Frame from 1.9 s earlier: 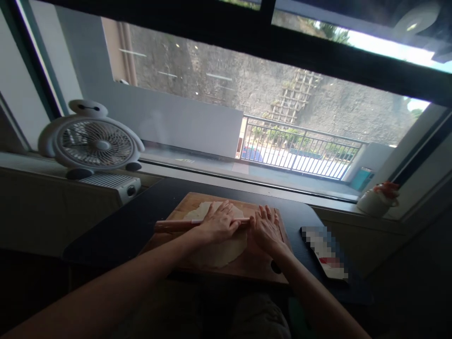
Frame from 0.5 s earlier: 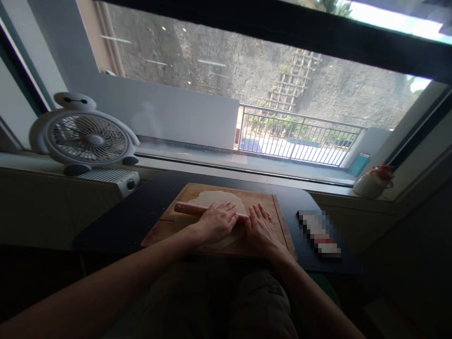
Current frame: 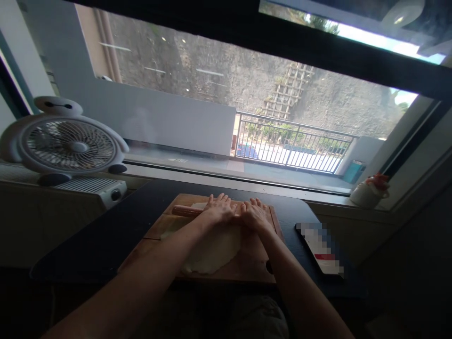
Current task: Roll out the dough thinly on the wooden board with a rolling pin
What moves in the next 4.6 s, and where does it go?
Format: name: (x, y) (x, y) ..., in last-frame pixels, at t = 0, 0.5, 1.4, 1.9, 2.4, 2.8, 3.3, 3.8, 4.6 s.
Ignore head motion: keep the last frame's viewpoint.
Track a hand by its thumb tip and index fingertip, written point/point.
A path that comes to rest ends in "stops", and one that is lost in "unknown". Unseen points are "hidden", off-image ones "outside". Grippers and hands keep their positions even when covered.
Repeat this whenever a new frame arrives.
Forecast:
wooden rolling pin: (218, 216) (213, 235) (232, 213) (252, 205) (250, 204) (242, 208) (229, 210) stops
flat sheet of pale dough: (208, 240) (208, 240) (208, 240) (205, 236) (212, 222) (206, 236) (204, 240) stops
left hand: (237, 206)/(233, 201) (226, 239)/(228, 227) (241, 204)/(238, 211) (230, 220)/(232, 211) (218, 200)/(213, 198) (191, 214)/(190, 211) (223, 203)/(222, 200) (222, 202)/(221, 199) (223, 192)/(221, 190)
right hand: (243, 205)/(244, 206) (238, 249)/(244, 229) (246, 220)/(248, 218) (262, 216)/(264, 214) (260, 215)/(262, 211) (258, 220)/(260, 218) (238, 199)/(240, 201) (236, 200)/(237, 200) (238, 195)/(240, 194)

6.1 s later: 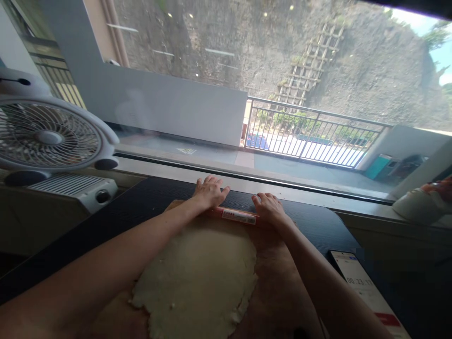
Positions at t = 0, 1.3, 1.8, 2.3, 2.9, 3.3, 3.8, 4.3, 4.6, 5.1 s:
wooden rolling pin: (237, 216) (225, 240) (195, 232) (194, 241) (195, 255) (213, 243) (207, 251) (207, 251) (211, 241) (207, 256)
left hand: (230, 188)/(223, 183) (207, 245)/(216, 232) (213, 224)/(214, 213) (216, 237)/(217, 226) (214, 266)/(222, 245) (235, 234)/(236, 222) (233, 248)/(236, 233) (235, 251)/(240, 230) (237, 230)/(237, 217) (233, 253)/(239, 232)
right hand: (254, 196)/(256, 196) (260, 225)/(254, 218) (235, 208)/(236, 201) (230, 241)/(227, 232) (249, 268)/(247, 244) (249, 215)/(249, 212) (247, 236)/(244, 230) (244, 238)/(244, 222) (245, 221)/(246, 209) (245, 244)/(245, 229)

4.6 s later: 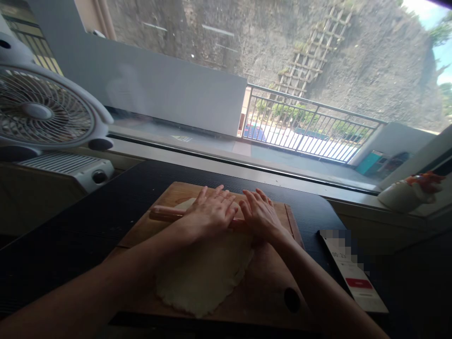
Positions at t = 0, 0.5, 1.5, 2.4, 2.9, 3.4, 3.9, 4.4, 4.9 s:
wooden rolling pin: (210, 219) (208, 231) (213, 214) (208, 229) (213, 215) (220, 236) (220, 238) (217, 233) (212, 228)
flat sheet of pale dough: (205, 257) (205, 257) (205, 257) (205, 257) (205, 257) (204, 257) (202, 236) (201, 254) (201, 254)
left hand: (235, 210)/(235, 199) (232, 229)/(237, 211) (233, 196)/(230, 191) (232, 220)/(235, 209) (230, 196)/(230, 199) (236, 217)/(235, 208) (213, 202)/(211, 199) (223, 228)/(224, 210) (218, 222)/(221, 207)
right hand: (243, 202)/(244, 192) (243, 221)/(243, 209) (246, 184)/(247, 181) (246, 206)/(245, 200) (248, 186)/(247, 186) (254, 245)/(252, 232) (265, 249)/(260, 237) (243, 205)/(242, 208) (238, 207)/(237, 203)

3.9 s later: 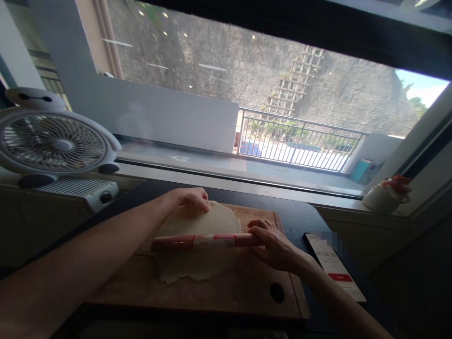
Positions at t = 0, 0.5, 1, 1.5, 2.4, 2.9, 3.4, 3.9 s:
wooden rolling pin: (213, 241) (211, 239) (206, 235) (203, 231) (203, 231) (207, 226) (203, 234) (208, 222)
flat sheet of pale dough: (198, 242) (197, 256) (197, 256) (194, 256) (193, 259) (193, 255) stops
left hand: (207, 212)/(206, 210) (216, 233)/(217, 218) (211, 228)/(215, 217) (206, 211)/(202, 212) (207, 203)/(204, 195) (210, 207)/(212, 203) (208, 233)/(212, 216) (210, 208)/(210, 200)
right hand: (252, 248)/(248, 238) (233, 212)/(233, 216) (229, 214)/(229, 212) (230, 216)/(231, 212) (230, 214)/(231, 211) (230, 209)/(230, 206) (229, 227)/(227, 219) (229, 203)/(231, 201)

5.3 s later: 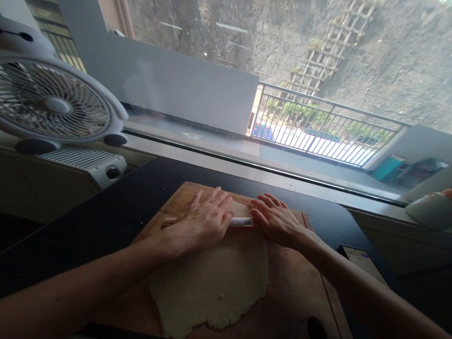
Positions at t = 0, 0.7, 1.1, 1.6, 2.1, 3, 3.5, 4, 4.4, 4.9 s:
wooden rolling pin: (225, 223) (225, 222) (228, 207) (228, 235) (230, 219) (230, 240) (230, 219) (232, 219) (230, 222) (234, 213)
left hand: (231, 211)/(231, 197) (232, 214)/(234, 201) (228, 198)/(229, 191) (246, 241)/(248, 216) (242, 212)/(240, 199) (251, 250)/(257, 226) (245, 211)/(246, 199) (257, 207)/(254, 195) (256, 214)/(253, 202) (256, 200)/(251, 193)
right hand: (253, 207)/(249, 201) (254, 207)/(250, 202) (246, 179)/(247, 176) (266, 230)/(269, 210) (259, 203)/(258, 196) (269, 245)/(269, 219) (261, 206)/(260, 199) (268, 197)/(264, 193) (269, 211)/(263, 201) (272, 199)/(268, 190)

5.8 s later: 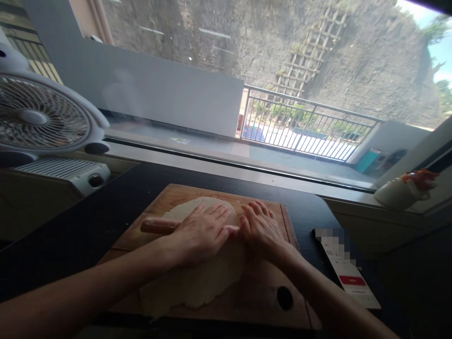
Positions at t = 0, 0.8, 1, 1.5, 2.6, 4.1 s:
wooden rolling pin: (205, 230) (201, 239) (206, 223) (220, 219) (207, 231) (192, 229)
flat sheet of pale dough: (194, 253) (194, 253) (194, 253) (190, 254) (186, 261) (186, 261)
left hand: (229, 228)/(231, 213) (226, 242)/(230, 219) (227, 217)/(229, 206) (222, 213)/(223, 205) unknown
right hand: (245, 216)/(243, 206) (244, 225)/(242, 215) (243, 204)/(243, 196) (249, 240)/(247, 234) (240, 216)/(238, 219) (229, 201)/(230, 200)

